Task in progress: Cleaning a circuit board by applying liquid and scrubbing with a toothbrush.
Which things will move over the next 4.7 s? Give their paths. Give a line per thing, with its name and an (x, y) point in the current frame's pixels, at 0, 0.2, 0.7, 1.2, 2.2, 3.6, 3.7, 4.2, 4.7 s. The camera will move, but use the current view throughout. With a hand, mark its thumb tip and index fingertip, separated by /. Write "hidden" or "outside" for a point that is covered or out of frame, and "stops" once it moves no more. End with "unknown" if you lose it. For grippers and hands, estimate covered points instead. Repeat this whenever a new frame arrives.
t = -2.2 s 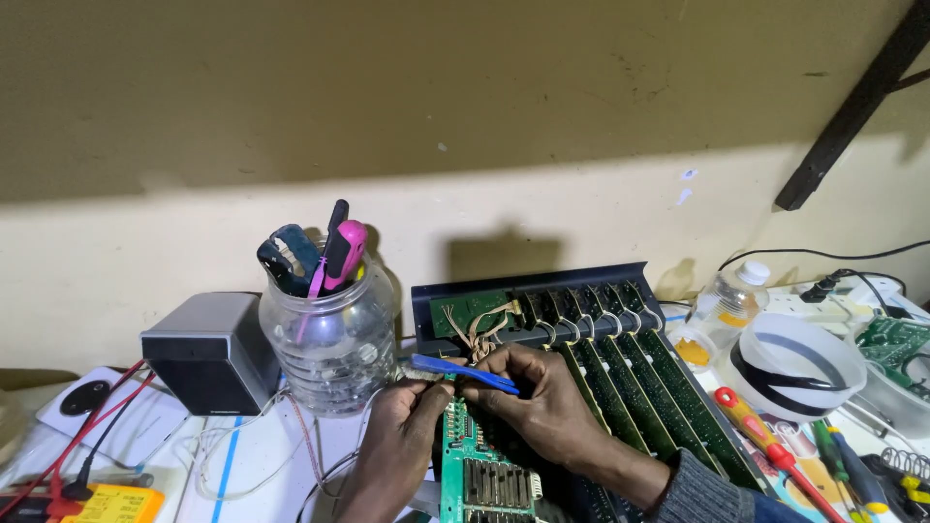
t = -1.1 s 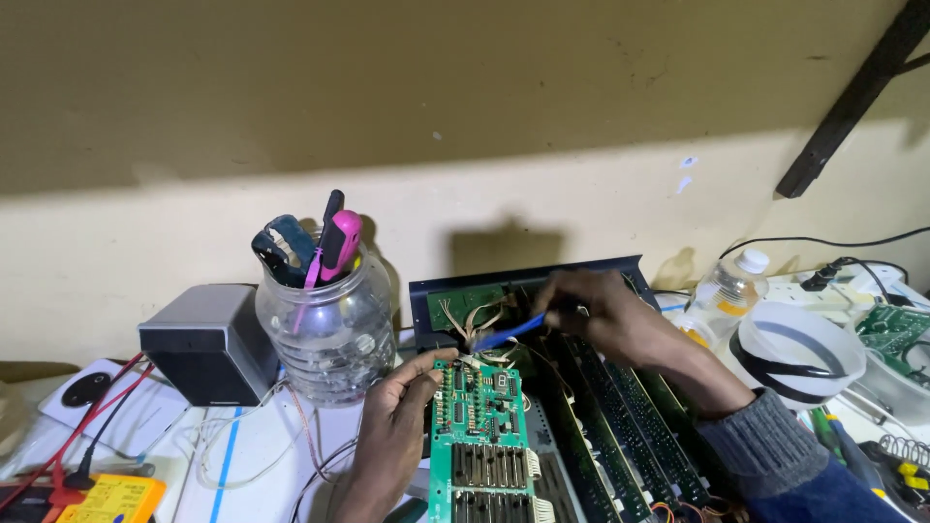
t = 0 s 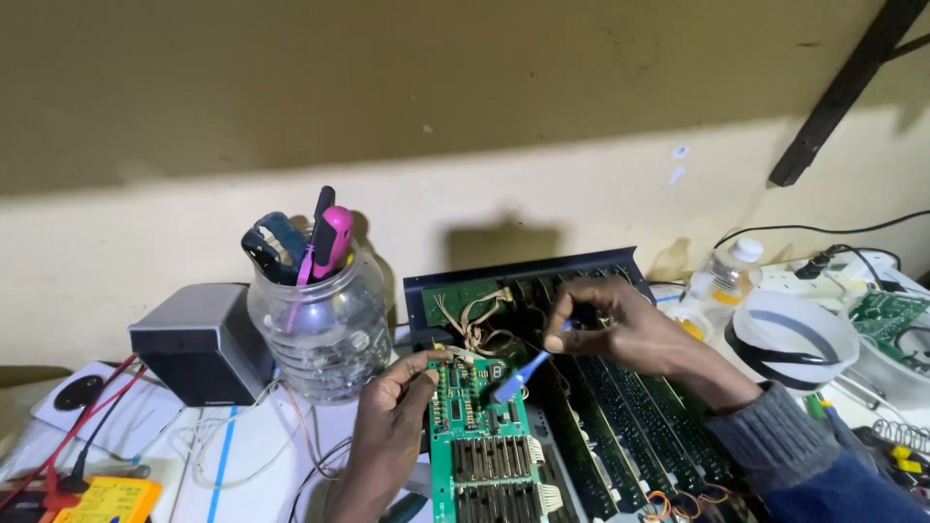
green circuit board with sliders: (484, 442) (483, 441) (482, 441) (474, 444) (475, 438) (457, 446) stops
blue toothbrush: (535, 363) (515, 386) (532, 296) (523, 386) (513, 340) (648, 284) (613, 313) (577, 343) (576, 401)
clear plastic bottle with white cap: (722, 283) (722, 283) (722, 283) (722, 283) (722, 283) (658, 282) (640, 294) (635, 301) (634, 328)
left hand: (431, 373)/(450, 353) (434, 371)/(455, 355) (431, 372)/(455, 357) (429, 368)/(453, 359) (423, 371)/(446, 357) (408, 364)/(421, 347) (408, 362)/(413, 347) (412, 363)/(436, 348) (412, 365)/(438, 354)
right hand: (553, 343)/(559, 339) (523, 364)/(530, 356) (543, 282)/(551, 277) (523, 365)/(527, 355) (519, 315)/(522, 310) (630, 318)/(648, 280) (631, 323)/(611, 284) (641, 317)/(597, 294) (619, 344)/(601, 343)

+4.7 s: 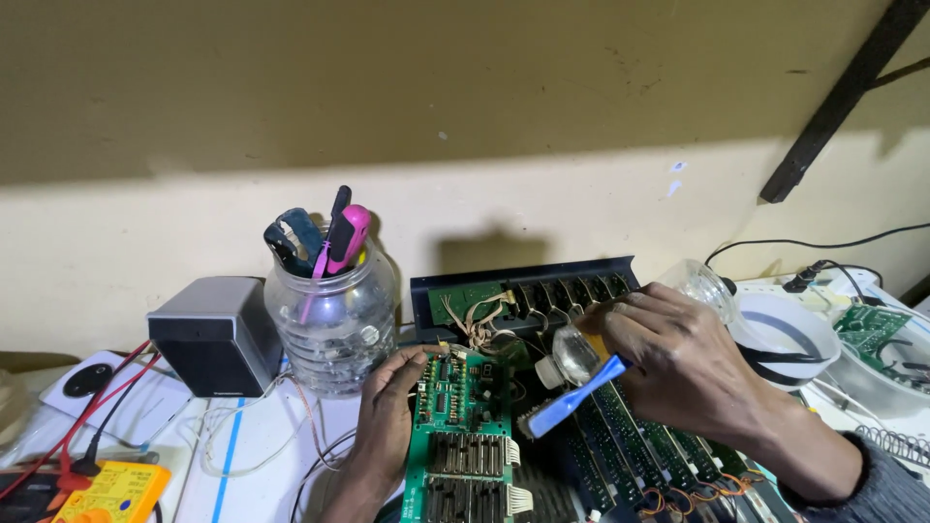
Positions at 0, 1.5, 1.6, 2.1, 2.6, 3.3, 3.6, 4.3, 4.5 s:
blue toothbrush: (580, 394) (629, 260) (565, 352) (538, 405) (520, 377) (498, 371) (490, 292) (489, 399) (491, 344)
clear plastic bottle with white cap: (635, 325) (704, 288) stops
right hand: (620, 342)/(604, 339) (685, 269)/(658, 297) (586, 341)/(582, 331) (554, 385)/(563, 379) (541, 352)/(544, 348) (521, 338)/(514, 333) (511, 282)/(512, 296) (499, 388)/(483, 386) (508, 369)/(499, 362)

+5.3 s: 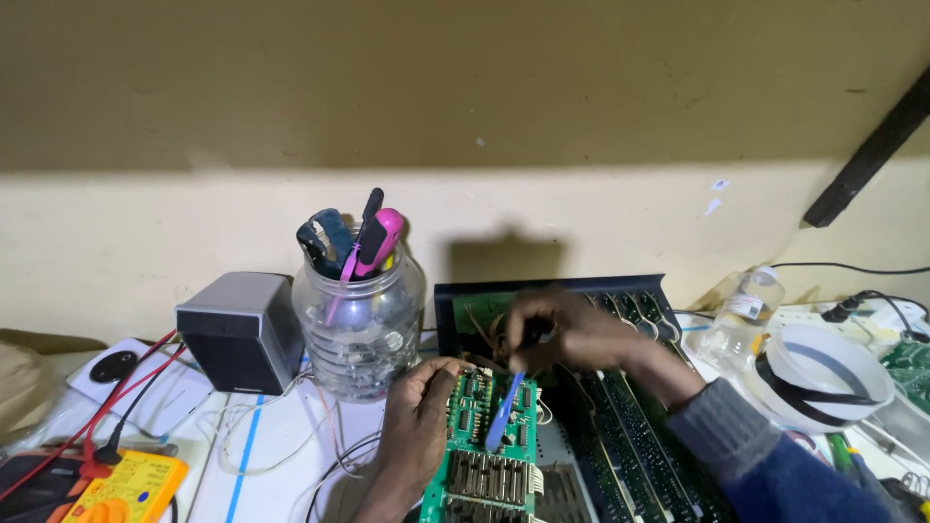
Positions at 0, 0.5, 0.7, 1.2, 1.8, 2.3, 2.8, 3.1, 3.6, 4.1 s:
blue toothbrush: (510, 397) (556, 383) (561, 338) (548, 384) (558, 406) (610, 375) (562, 405) (569, 364) (571, 381) (639, 344)
right hand: (512, 363)/(516, 353) (569, 358)/(571, 352) (570, 319)/(577, 319) (587, 373)/(591, 376) (592, 403)/(607, 414) (652, 375)/(656, 374) (583, 393)/(587, 384) (595, 356)/(613, 362) (598, 373)/(628, 384) (608, 408)/(652, 416)

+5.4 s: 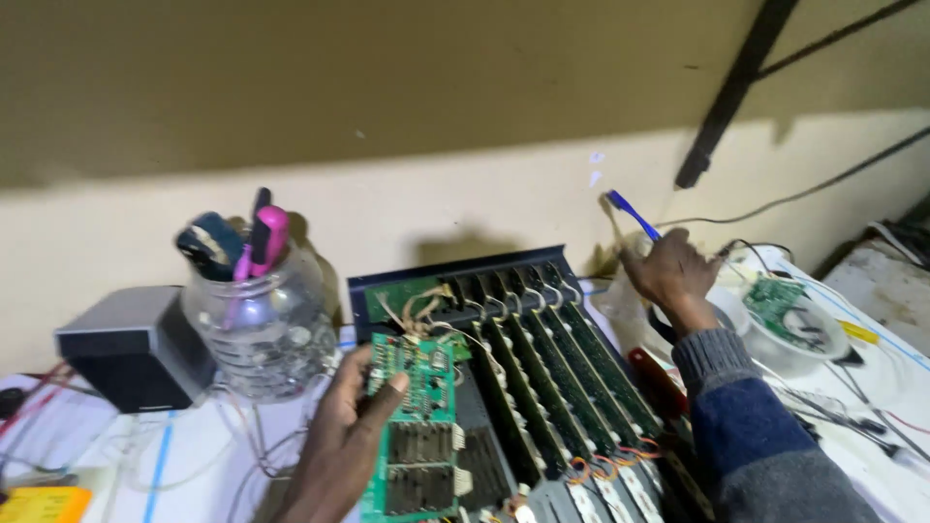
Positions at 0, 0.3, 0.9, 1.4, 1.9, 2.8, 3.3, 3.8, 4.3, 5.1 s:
blue toothbrush: (638, 218) (639, 209) (550, 349) (518, 398) (515, 406) (526, 399) (531, 391) (527, 398) (537, 423) (547, 436)
clear plastic bottle with white cap: (639, 288) (625, 261) (511, 315) (511, 315) (503, 319) (522, 314) (530, 311) (530, 318) (517, 346) (521, 346)
left hand: (404, 374)/(375, 343) (410, 409)/(375, 356) (395, 403)/(372, 342) stops
right hand: (618, 241)/(662, 252) (591, 263)/(631, 264) (510, 350)/(513, 322) (484, 359)/(498, 330) (481, 346)/(513, 343) (492, 347)/(495, 328) (503, 337)/(500, 323) (502, 356)/(499, 330) (495, 389)/(488, 362) (527, 364)/(505, 368)

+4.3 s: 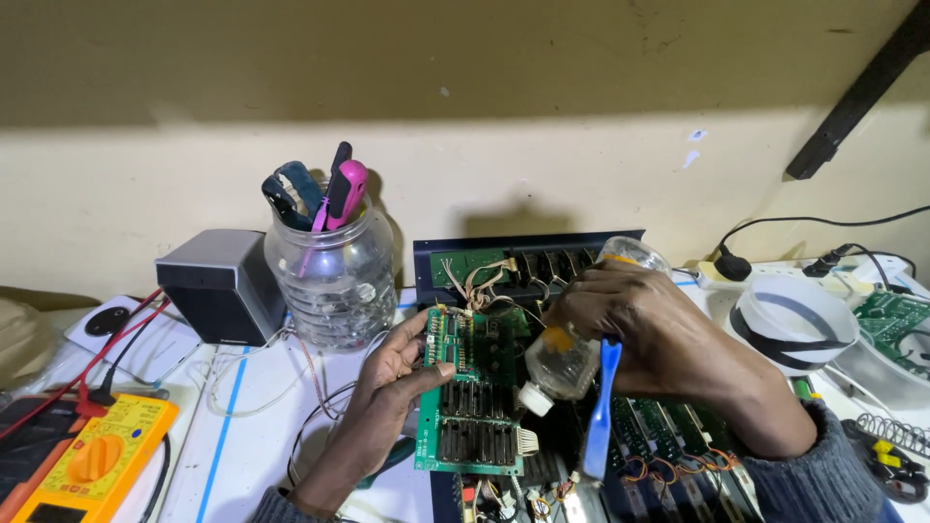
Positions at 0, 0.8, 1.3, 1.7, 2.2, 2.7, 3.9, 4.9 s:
blue toothbrush: (602, 410) (608, 424) (800, 250) (816, 293) (542, 462) (526, 470) (515, 466) (526, 476)
clear plastic bottle with white cap: (590, 325) (594, 326) (721, 271) (708, 286) stops
right hand: (558, 367)/(555, 338) (593, 346)/(570, 347) (701, 267)/(748, 249) (724, 244)/(785, 290) (517, 405)/(503, 392) (500, 424)/(515, 428) (503, 420)/(505, 405) (503, 439)/(505, 430)

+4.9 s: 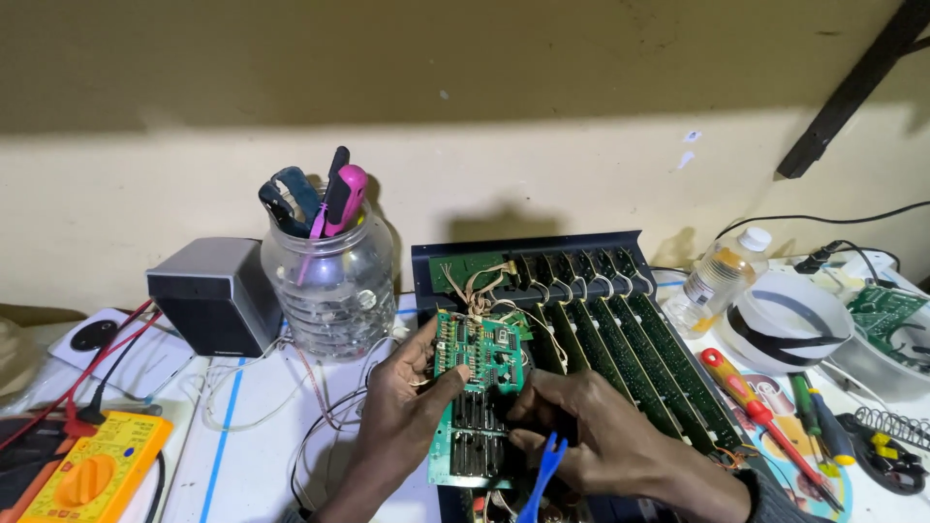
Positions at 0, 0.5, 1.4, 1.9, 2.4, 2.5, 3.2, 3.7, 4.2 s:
blue toothbrush: (542, 479) (517, 477) (505, 475) (502, 478) (496, 477) (489, 478) (470, 476) (446, 472) (452, 475)
left hand: (466, 367)/(434, 313) (466, 368)/(433, 313) (469, 370)/(436, 315) (469, 369)/(435, 317) (468, 368)/(433, 317) (468, 369)/(433, 316) (469, 370)/(434, 318) (466, 373)/(435, 316) (449, 350)/(441, 316)
right hand: (517, 443)/(518, 433) (524, 428)/(519, 429) (494, 421)/(490, 409) (488, 431)/(502, 433) (489, 426)/(493, 417) (490, 424)/(482, 398) (479, 417)/(478, 410) (466, 412)/(471, 406) (481, 418)/(474, 414)

